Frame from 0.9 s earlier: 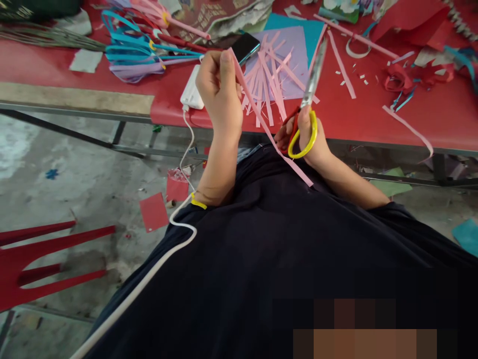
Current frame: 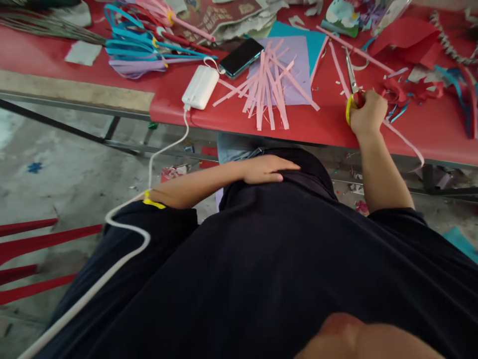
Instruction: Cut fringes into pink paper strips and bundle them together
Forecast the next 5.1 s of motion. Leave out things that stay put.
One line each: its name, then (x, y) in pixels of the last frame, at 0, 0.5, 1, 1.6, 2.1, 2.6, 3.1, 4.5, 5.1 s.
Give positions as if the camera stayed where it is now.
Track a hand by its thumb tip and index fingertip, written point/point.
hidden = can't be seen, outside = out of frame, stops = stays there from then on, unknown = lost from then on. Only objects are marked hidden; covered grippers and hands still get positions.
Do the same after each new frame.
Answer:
scissors with yellow and red handles: (353, 88) (353, 89) (348, 93) (343, 116) (338, 137) (335, 151) (363, 150) (322, 146) (316, 147)
pink paper strip: (339, 70) (339, 70) (339, 70) (339, 70) (329, 104) (325, 120) (322, 128) (283, 122) (287, 129)
left hand: (280, 174)/(291, 164) (254, 173)/(267, 162) (217, 150)/(203, 144) (281, 173)/(278, 176) (305, 166)/(300, 174) (292, 146)/(291, 155) (319, 137)/(319, 147) (307, 129)/(306, 129) (292, 125)/(289, 143)
right hand: (351, 102)/(359, 106) (350, 102)/(360, 105) (349, 104)/(352, 107) (340, 126)/(347, 122) (341, 144)/(344, 140) (342, 155)/(345, 154) (329, 150)/(339, 156) (300, 161)/(308, 164) (306, 158)/(305, 160)

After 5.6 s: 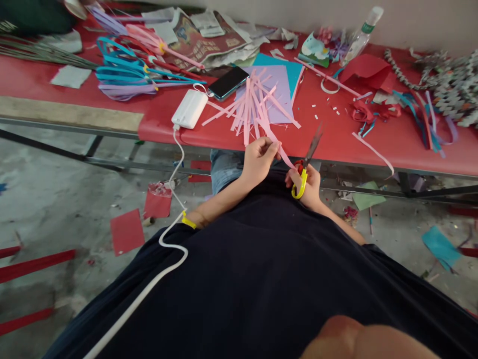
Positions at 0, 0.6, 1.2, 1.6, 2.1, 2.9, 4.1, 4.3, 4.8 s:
scissors with yellow and red handles: (306, 163) (306, 159) (296, 158) (309, 119) (306, 41) (298, 74) (290, 85) (294, 79) (292, 81)
pink paper strip: (276, 143) (272, 148) (268, 141) (278, 102) outside (276, 46) (256, 44) (256, 38) (258, 73)
left hand: (283, 140)/(277, 154) (289, 159)/(294, 158) (280, 143)/(278, 156) (280, 100)/(277, 114) outside/(254, 6) (282, 74)/(277, 83) (255, 28)/(258, 44) (260, 42)/(264, 47) (290, 64)/(278, 83)
right hand: (288, 168)/(294, 172) (294, 168)/(292, 181) (297, 163)/(285, 171) (309, 124)/(294, 137) (290, 40)/(294, 67) (279, 80)/(289, 84) (287, 91)/(292, 89) (292, 88)/(298, 85) (288, 87)/(289, 74)

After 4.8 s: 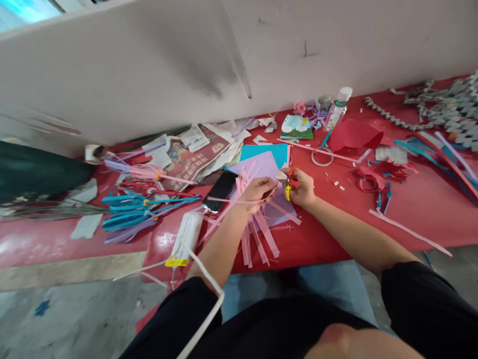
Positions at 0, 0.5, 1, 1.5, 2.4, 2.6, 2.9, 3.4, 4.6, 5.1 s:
scissors with yellow and red handles: (287, 181) (286, 179) (285, 182) (278, 192) (279, 194) (279, 194) (279, 193) (277, 193) (291, 178) (292, 176)
pink paper strip: (250, 201) (261, 180) (266, 180) (262, 178) (270, 183) (270, 183) (270, 184) (268, 183) (261, 181) (268, 182)
left hand: (281, 181)/(274, 190) (263, 167)/(261, 177) (264, 169)/(259, 182) (263, 170)/(259, 184) (270, 174)/(264, 188) (271, 174)/(263, 189) (270, 175)/(264, 189) (269, 173)/(263, 189) (257, 169)/(255, 183) (268, 173)/(265, 183)
right hand: (285, 186)/(282, 176) (273, 191)/(283, 190) (279, 190)/(282, 193) (272, 201)/(278, 205) (272, 199)/(281, 208) (272, 198)/(281, 208) (271, 199)/(281, 208) (269, 200)/(282, 208) (269, 190)/(284, 198) (268, 194)/(284, 195)

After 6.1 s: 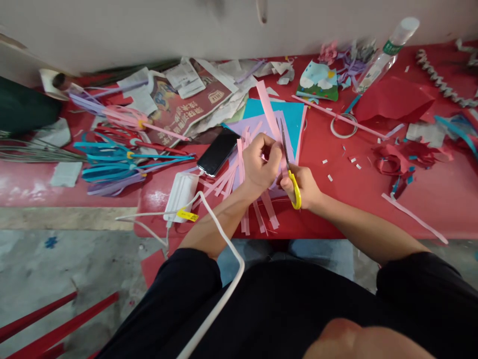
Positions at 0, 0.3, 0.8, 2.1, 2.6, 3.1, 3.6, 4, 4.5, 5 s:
scissors with yellow and red handles: (288, 167) (288, 168) (287, 167) (288, 168) (287, 168) (287, 168) (297, 158) (312, 151) (306, 153) (293, 162)
pink paper strip: (277, 139) (278, 139) (277, 142) (277, 138) (276, 138) (275, 139) (275, 139) (279, 142) (272, 153) (277, 150)
left hand: (280, 140)/(273, 155) (279, 141)/(273, 155) (279, 140)/(272, 154) (275, 142)/(271, 155) (275, 140)/(270, 155) (277, 138)/(270, 154) (277, 138)/(270, 154) (276, 134)/(277, 151) (266, 122)/(270, 139) (275, 127)/(273, 138)
right hand: (279, 182)/(283, 183) (275, 179)/(284, 185) (275, 178)/(288, 185) (278, 180)/(283, 187) (280, 178)/(287, 187) (278, 179)/(286, 188) (281, 164)/(290, 181) (281, 164)/(299, 173) (282, 161)/(295, 173) (293, 167)/(286, 184)

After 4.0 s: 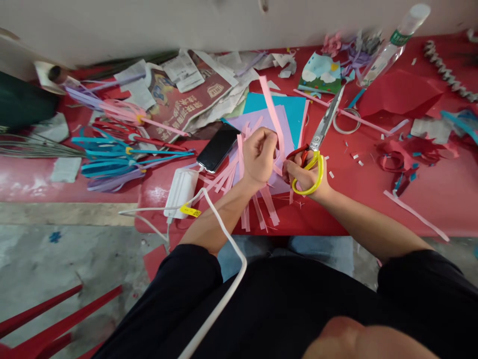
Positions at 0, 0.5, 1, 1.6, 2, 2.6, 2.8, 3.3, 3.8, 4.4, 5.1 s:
scissors with yellow and red handles: (314, 147) (308, 149) (295, 158) (290, 160) (290, 160) (290, 161) (289, 161) (288, 159) (288, 160) (294, 157) (296, 154)
pink paper strip: (280, 138) (273, 149) (278, 145) (280, 148) (282, 154) (282, 155) (282, 155) (281, 153) (280, 152) (288, 161) (291, 164)
left hand: (277, 129)/(278, 147) (267, 117)/(271, 134) (276, 122)/(274, 133) (280, 126)/(271, 146) (282, 135)/(271, 151) (283, 135)/(270, 152) (282, 135)/(271, 152) (281, 132)/(270, 151) (282, 131)/(270, 151) (286, 141)/(277, 154) (295, 146)/(283, 159)
right hand: (282, 160)/(300, 169) (283, 157)/(296, 170) (294, 163)/(287, 181) (281, 171)/(292, 179) (281, 169)/(294, 177) (281, 169)/(294, 179) (282, 169)/(293, 179) (280, 168)/(289, 179) (278, 170)/(287, 182) (288, 166)/(289, 177) (290, 160)/(294, 176)

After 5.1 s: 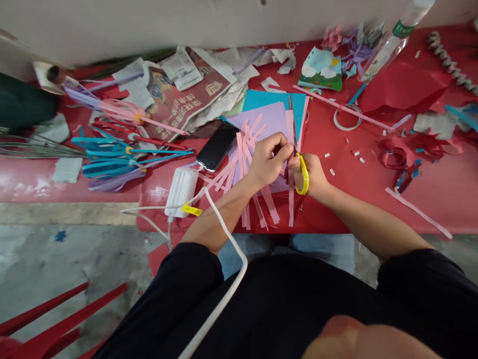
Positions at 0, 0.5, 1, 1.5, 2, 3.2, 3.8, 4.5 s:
scissors with yellow and red handles: (296, 152) (308, 143) (304, 144) (297, 146) (294, 149) (297, 144) (308, 136) (303, 139)
pink paper strip: (291, 162) (284, 152) (276, 143) (270, 143) (268, 145) (273, 162) stops
left hand: (294, 144)/(283, 156) (286, 130)/(274, 149) (271, 119)/(266, 143) (261, 121)/(259, 137) (257, 125)/(257, 137) (273, 146)/(270, 150) stops
right hand: (289, 158)/(294, 173) (277, 156)/(298, 171) (281, 165)/(295, 165) (277, 161)/(293, 166) (277, 162)/(292, 167) (283, 143)/(290, 165) (300, 125)/(302, 150) (284, 141)/(294, 158)

